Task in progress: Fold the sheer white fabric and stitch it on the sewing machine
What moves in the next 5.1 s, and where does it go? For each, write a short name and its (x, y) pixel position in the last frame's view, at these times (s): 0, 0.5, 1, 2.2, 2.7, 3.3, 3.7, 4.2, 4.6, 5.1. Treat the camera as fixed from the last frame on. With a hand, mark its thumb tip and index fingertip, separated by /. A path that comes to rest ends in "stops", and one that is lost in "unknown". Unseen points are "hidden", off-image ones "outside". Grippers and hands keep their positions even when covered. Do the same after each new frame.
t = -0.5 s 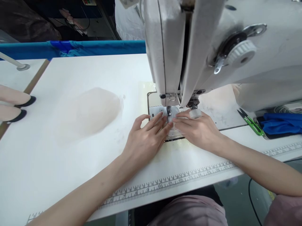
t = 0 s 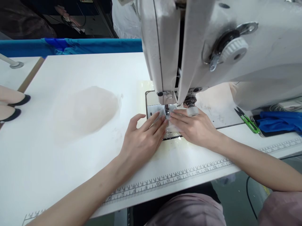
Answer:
sheer white fabric piece: (168, 120) (168, 118) (167, 117) (170, 117) (160, 116) (166, 117) stops
left hand: (164, 128)/(170, 121) (163, 127)/(169, 120) (162, 125)/(172, 119) (169, 137)/(171, 123) (161, 123)/(161, 108) (169, 133)/(170, 119) (171, 133)/(170, 119) (170, 133)/(169, 119) (165, 134)/(169, 126) (164, 134)/(169, 127)
right hand: (178, 123)/(169, 119) (175, 125)/(171, 118) (176, 121)/(172, 118) (189, 115)/(181, 118) (180, 129)/(164, 127) (182, 121)/(172, 116) (181, 121)/(172, 114) (181, 120)/(172, 115) (179, 125)/(171, 127) (180, 124)/(171, 125)

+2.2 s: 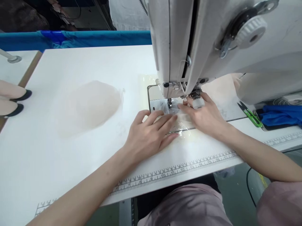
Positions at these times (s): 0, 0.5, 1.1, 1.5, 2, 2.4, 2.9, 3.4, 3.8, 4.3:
sheer white fabric piece: (174, 111) (163, 110) (169, 112) (169, 113) (168, 112) (168, 113) (168, 112) (167, 109) (167, 108) (165, 104)
left hand: (173, 130)/(175, 117) (164, 117)/(164, 102) (173, 127)/(173, 113) (174, 127)/(173, 113) (174, 127)/(172, 113) (168, 128)/(172, 120) (167, 128)/(172, 121) (168, 125)/(173, 118) (168, 128)/(172, 120) (167, 120)/(171, 112)
right hand: (192, 109)/(184, 113) (184, 123)/(168, 121) (185, 115)/(175, 111) (184, 115)/(175, 109) (184, 115)/(175, 110) (182, 119)/(175, 121) (183, 118)/(175, 120) (185, 115)/(173, 115) (186, 116)/(174, 116) (184, 113)/(173, 112)

